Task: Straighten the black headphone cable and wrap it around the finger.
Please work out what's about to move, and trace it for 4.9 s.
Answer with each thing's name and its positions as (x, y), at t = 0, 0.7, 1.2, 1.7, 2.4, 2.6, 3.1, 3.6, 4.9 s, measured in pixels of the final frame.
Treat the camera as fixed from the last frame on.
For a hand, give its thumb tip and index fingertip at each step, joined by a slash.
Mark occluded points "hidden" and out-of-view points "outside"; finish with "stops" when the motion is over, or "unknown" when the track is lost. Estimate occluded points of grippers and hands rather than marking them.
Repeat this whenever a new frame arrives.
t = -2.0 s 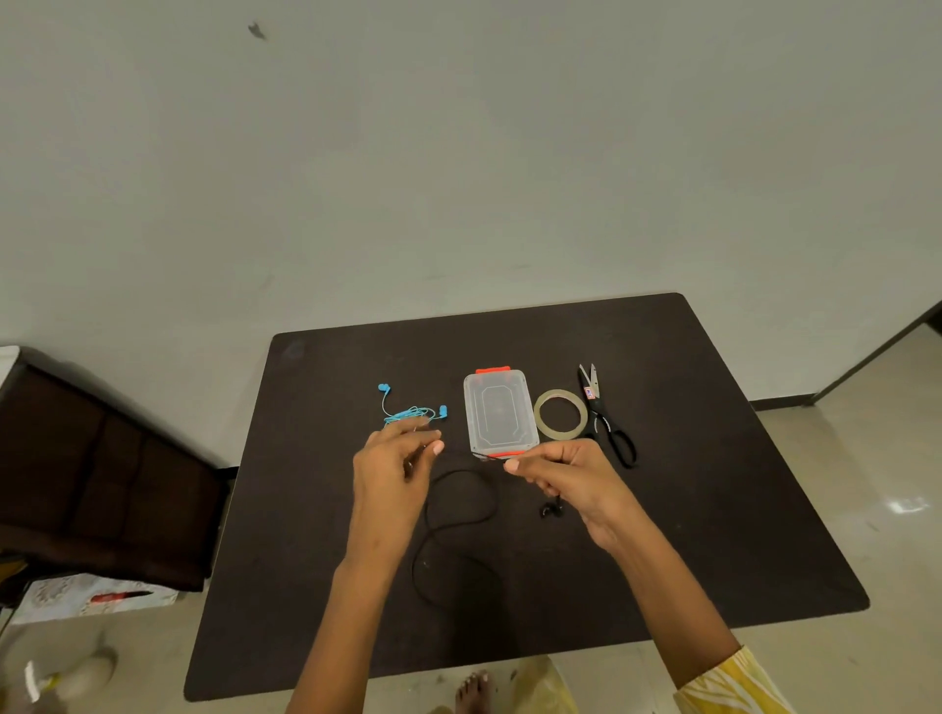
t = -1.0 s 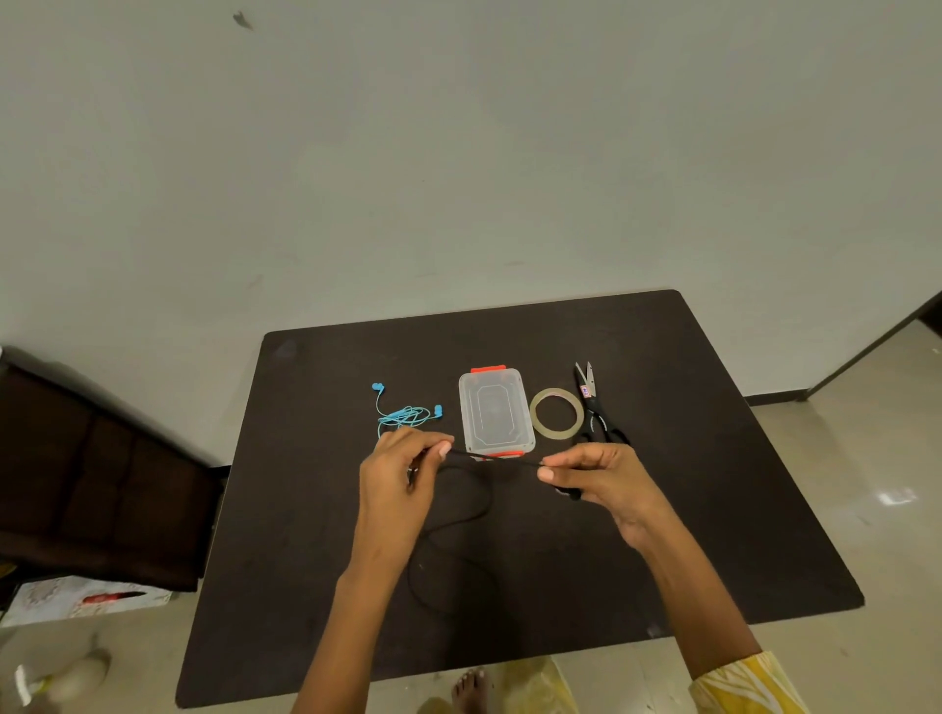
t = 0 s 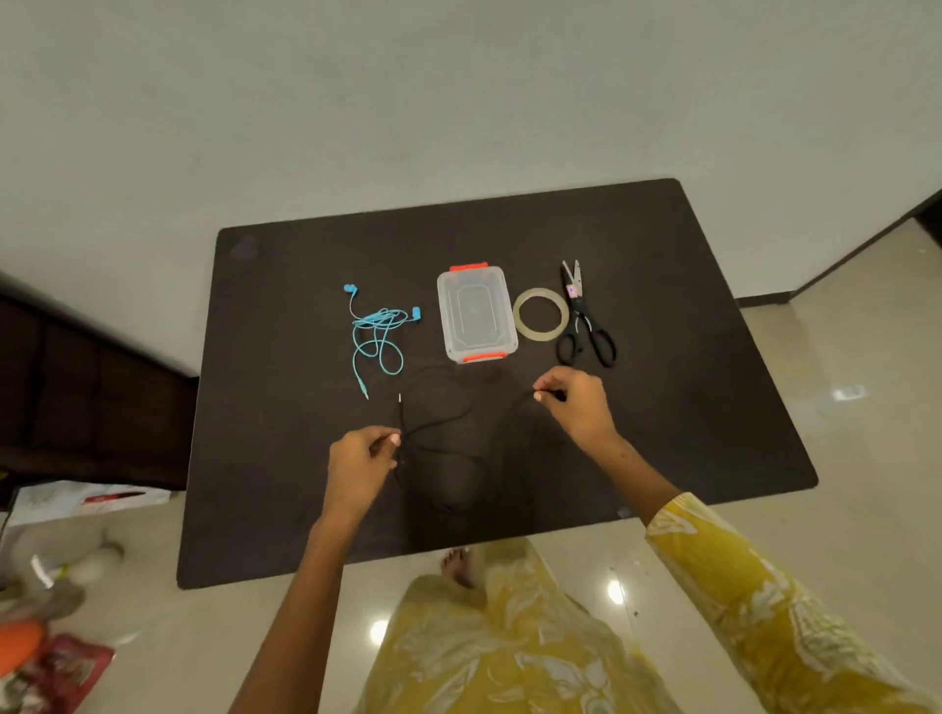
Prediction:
black wired earphones: (464, 434) (454, 432) (469, 439) (461, 408) (456, 418) (449, 414) (435, 406) (433, 414) (438, 429)
left hand: (391, 438)/(397, 435) (401, 467)/(406, 461) (441, 411)/(434, 372) (423, 364)/(442, 382) (427, 395)/(452, 387) (436, 403)/(448, 359) (404, 387)/(375, 337) (416, 412)/(404, 348) (436, 457)/(468, 396)
right hand: (536, 396)/(535, 391) (443, 448)/(448, 433) (456, 397)/(444, 395) (468, 343)/(463, 335) (455, 366)/(442, 359) (456, 390)/(440, 400) (417, 434)/(424, 433) (422, 428)/(421, 421) (443, 382)/(442, 371)

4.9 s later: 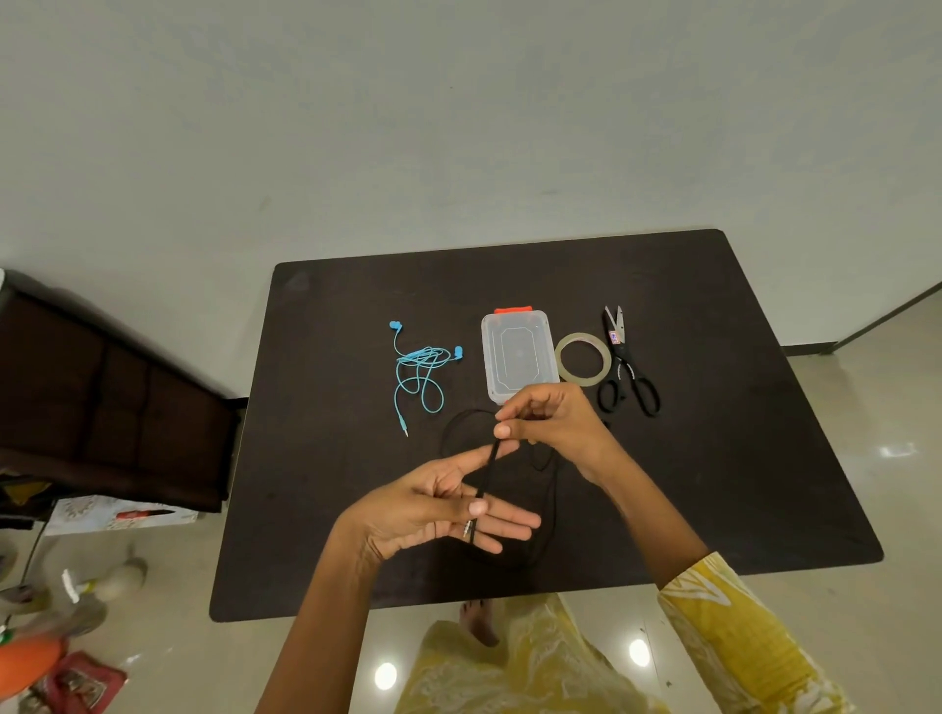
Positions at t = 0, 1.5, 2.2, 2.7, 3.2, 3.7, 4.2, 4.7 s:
black wired earphones: (492, 478) (493, 477) (485, 474) (493, 485) (467, 426) (475, 454) (493, 484) (496, 482)
left hand: (491, 508)/(524, 446) (502, 491)/(513, 429) (490, 486)/(507, 422) (500, 501)/(520, 435) (477, 419)/(441, 381) (486, 462)/(477, 401) (505, 501)/(512, 434) (504, 495)/(522, 431)
right hand: (496, 429)/(496, 418) (497, 429)/(491, 418) (499, 423)/(496, 409) (507, 421)/(496, 413) (474, 465)/(469, 471) (491, 442)/(492, 436) (489, 426)/(490, 415) (505, 415)/(506, 411)

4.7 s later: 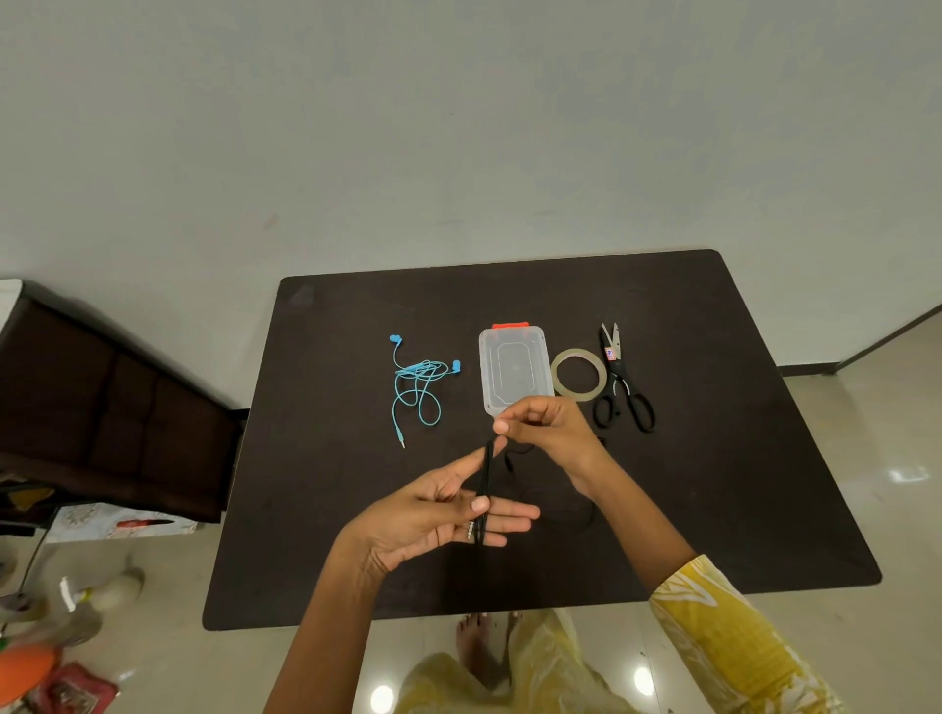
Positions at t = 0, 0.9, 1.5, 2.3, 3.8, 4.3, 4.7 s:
black wired earphones: (484, 492) (495, 486) (466, 422) (483, 482) (458, 431) (481, 488) (479, 470)
left hand: (491, 504)/(510, 442) (503, 498)/(526, 441) (477, 421)/(438, 379) (495, 503)/(515, 443) (478, 437)/(485, 401) (492, 507)/(519, 448) (494, 478)/(508, 425)
right hand: (496, 427)/(496, 422) (499, 425)/(499, 423) (465, 475)/(463, 487) (491, 444)/(483, 427) (473, 462)/(467, 455) (491, 428)/(487, 421) (490, 439)/(478, 439)

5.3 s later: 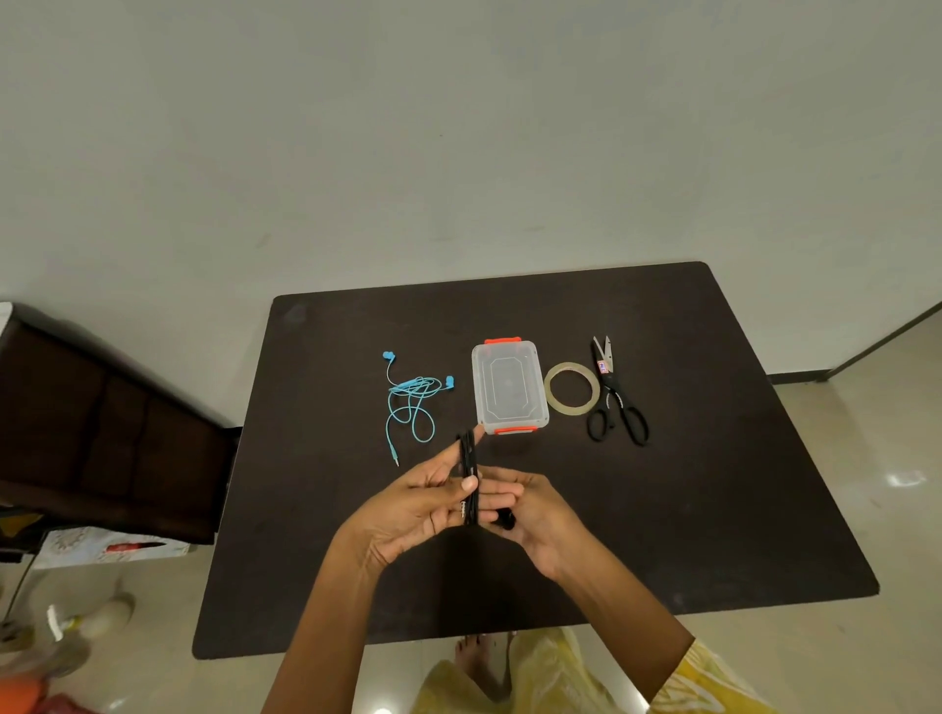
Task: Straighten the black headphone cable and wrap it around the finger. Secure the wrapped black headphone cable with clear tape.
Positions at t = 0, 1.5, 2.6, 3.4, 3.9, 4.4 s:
black wired earphones: (469, 480) (459, 457) (435, 444) (566, 398) (583, 384) (581, 380)
roll of clear tape: (571, 389) (571, 389) (571, 389) (578, 384) (608, 366) (627, 382)
left hand: (482, 485)/(491, 429) (471, 466)/(490, 457) (440, 449)/(453, 442) (570, 399)/(583, 398) (587, 383)/(601, 386) (591, 372)/(590, 377)
right hand: (489, 477)/(463, 472) (473, 479)/(464, 453) (439, 467)/(436, 444) (589, 410)/(579, 397) (615, 406)/(609, 397) (632, 419)/(613, 411)

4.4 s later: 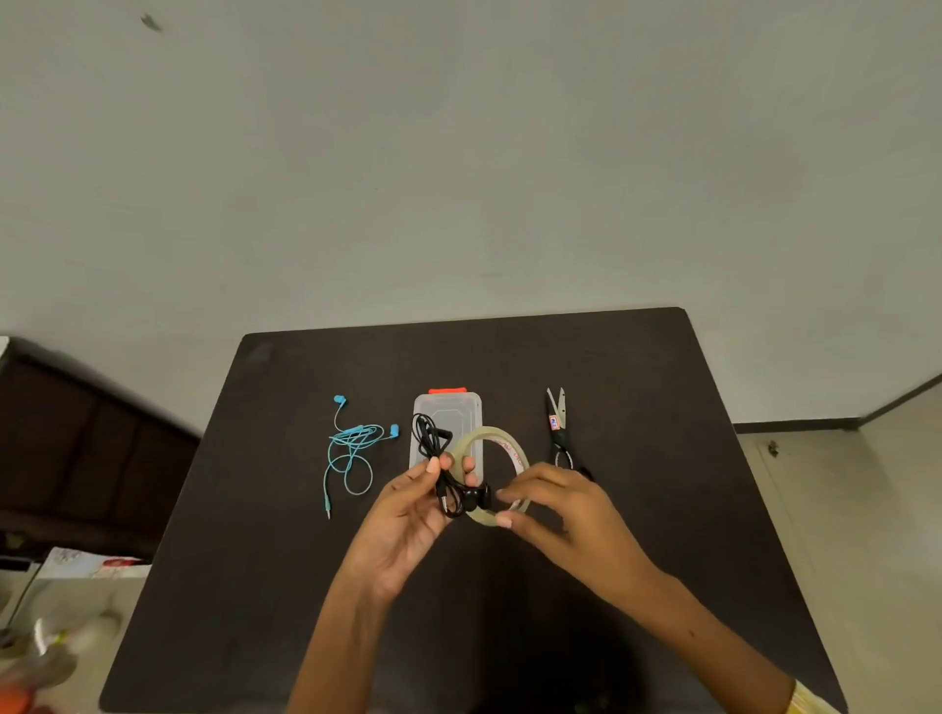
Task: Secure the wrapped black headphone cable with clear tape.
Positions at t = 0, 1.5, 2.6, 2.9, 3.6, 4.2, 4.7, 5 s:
black wired earphones: (446, 467) (404, 488) (417, 507) (424, 512) (410, 513) (409, 525) (390, 523) (407, 492)
roll of clear tape: (490, 474) (467, 519) (469, 545) (475, 551) (463, 565) (459, 582) (443, 568) (508, 512)
left hand: (453, 461)/(462, 461) (410, 484)/(420, 492) (429, 497)/(430, 519) (437, 499)/(439, 522) (427, 501)/(429, 522) (432, 514)/(436, 532) (417, 514)/(420, 528) (417, 487)/(421, 509)
right hand: (499, 514)/(494, 498) (464, 475)/(444, 451) (473, 503)/(475, 490) (475, 510)/(479, 498) (482, 505)/(467, 503) (479, 516)/(464, 518) (513, 513)/(507, 522) (491, 493)/(492, 495)

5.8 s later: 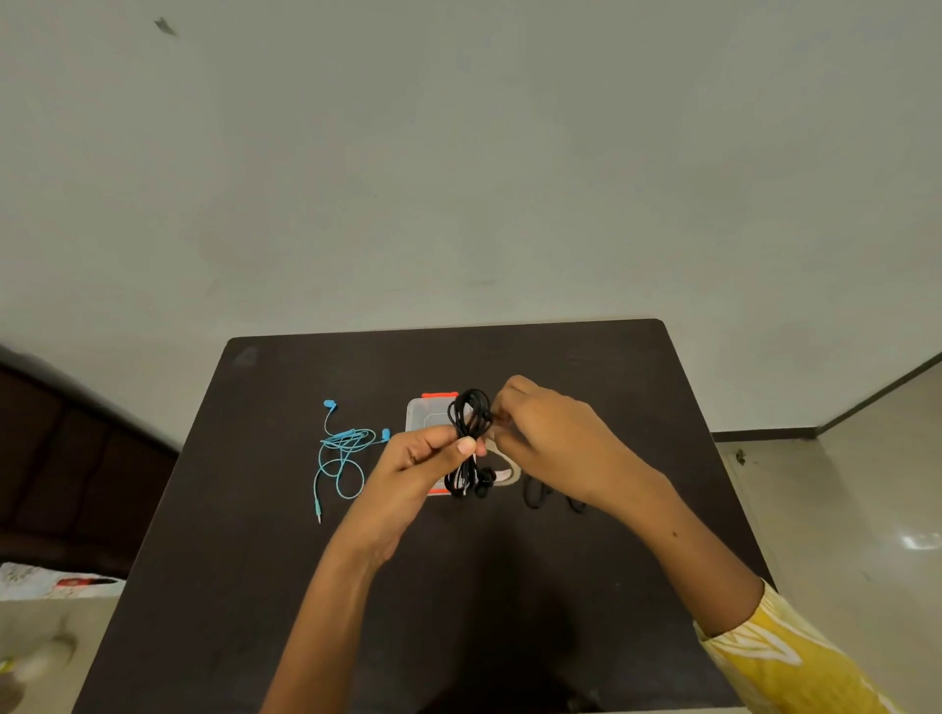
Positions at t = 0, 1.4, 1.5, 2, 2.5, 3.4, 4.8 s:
black wired earphones: (469, 443) (429, 420) (426, 419) (446, 415) (494, 432) (491, 428) (514, 410)
roll of clear tape: (495, 461) (501, 490) (504, 485) (520, 494) (522, 491) (528, 489) (548, 462)
black-handled scissors: (548, 486) (548, 486) (548, 486) (548, 486) (569, 449) (619, 478) (649, 469)
left hand: (471, 440)/(492, 451) (433, 409)/(459, 412) (430, 411)/(455, 414) (451, 409)/(477, 407) (499, 427)/(519, 432) (492, 424)/(510, 425) (517, 405)/(530, 407)
right hand: (488, 417)/(495, 418) (483, 456)/(470, 444) (482, 463)/(468, 448) (509, 491)/(501, 482) (550, 487)/(576, 483) (592, 477)/(577, 515) (624, 460)/(581, 512)

